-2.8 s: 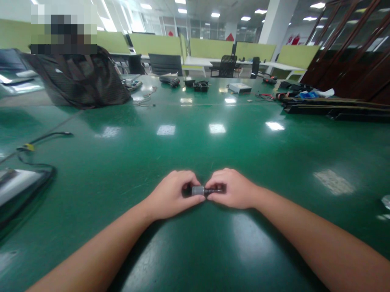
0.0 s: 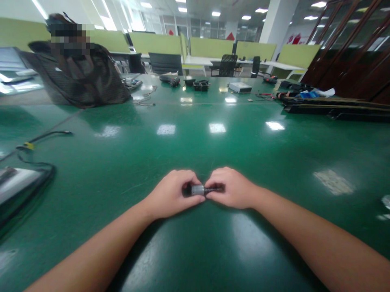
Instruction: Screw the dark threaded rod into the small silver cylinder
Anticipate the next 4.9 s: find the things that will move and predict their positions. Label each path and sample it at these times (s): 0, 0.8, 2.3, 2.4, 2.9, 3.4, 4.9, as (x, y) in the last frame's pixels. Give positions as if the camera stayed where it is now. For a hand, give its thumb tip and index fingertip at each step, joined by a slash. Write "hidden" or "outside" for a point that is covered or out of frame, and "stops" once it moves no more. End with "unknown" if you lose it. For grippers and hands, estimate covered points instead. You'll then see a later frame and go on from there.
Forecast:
right hand: (209, 196)/(207, 193) (210, 197)/(209, 194) (218, 194)/(218, 192) (211, 195)/(210, 192) (209, 195)/(205, 191) (208, 196)/(206, 192) (215, 195)/(215, 193)

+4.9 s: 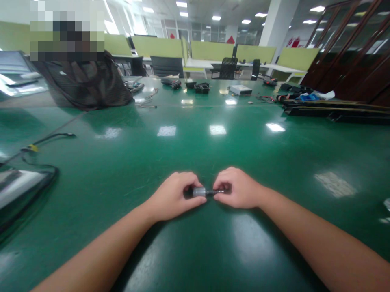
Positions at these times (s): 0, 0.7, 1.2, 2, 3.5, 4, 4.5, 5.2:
right hand: (217, 197)/(216, 195) (228, 193)/(227, 191) (214, 197)/(209, 194) (210, 198)/(210, 196) (228, 194)/(227, 193) (225, 196)/(223, 194) (213, 197)/(209, 196) (211, 198)/(210, 195)

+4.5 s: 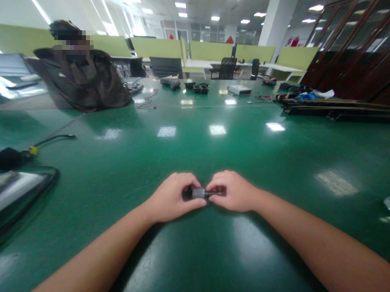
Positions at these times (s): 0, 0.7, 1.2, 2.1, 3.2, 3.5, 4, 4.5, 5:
right hand: (212, 198)/(208, 196) (210, 199)/(208, 196) (213, 198)/(212, 197) (222, 195)/(221, 194) (210, 199)/(206, 196) (209, 197)/(205, 194) (209, 197)/(206, 194) (209, 197)/(208, 196) (211, 197)/(209, 195)

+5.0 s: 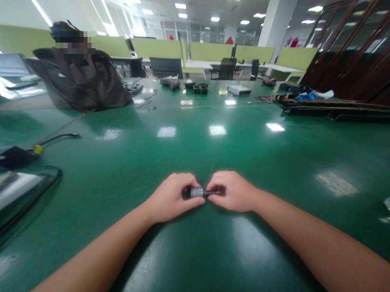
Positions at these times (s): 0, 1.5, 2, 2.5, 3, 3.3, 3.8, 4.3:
right hand: (211, 197)/(209, 196) (212, 199)/(212, 197) (214, 199)/(215, 197) (227, 195)/(226, 192) (211, 200)/(208, 196) stops

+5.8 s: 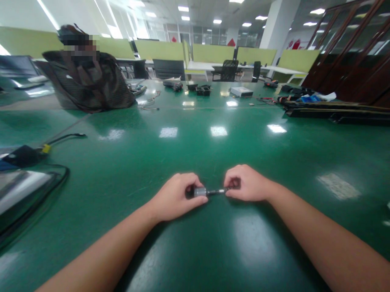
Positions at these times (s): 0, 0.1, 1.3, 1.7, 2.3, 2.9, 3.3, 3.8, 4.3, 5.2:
right hand: (227, 195)/(227, 192) (230, 194)/(229, 191) (216, 198)/(210, 194) (214, 200)/(210, 195) (213, 199)/(209, 195) (214, 199)/(211, 196) (213, 199)/(211, 195) (213, 198)/(212, 196) (215, 198)/(214, 197) (226, 196)/(226, 194)

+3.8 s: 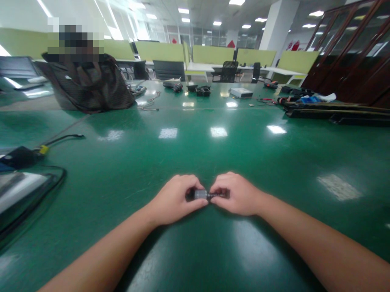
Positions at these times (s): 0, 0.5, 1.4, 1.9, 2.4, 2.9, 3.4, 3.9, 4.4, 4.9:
left hand: (206, 201)/(202, 195) (207, 202)/(203, 194) (207, 202)/(202, 196) (208, 204)/(203, 195) (206, 202)/(201, 196) (206, 203)/(202, 196) (206, 204)/(201, 198) (207, 204)/(201, 198) (207, 204)/(200, 198) (207, 209)/(202, 197)
right hand: (213, 200)/(212, 199) (215, 201)/(214, 199) (227, 198)/(226, 197) (214, 200)/(210, 198) (212, 202)/(211, 200) (215, 202)/(213, 200) (217, 203)/(216, 201) (230, 199)/(229, 198) (228, 199)/(227, 199) (215, 203)/(210, 200)

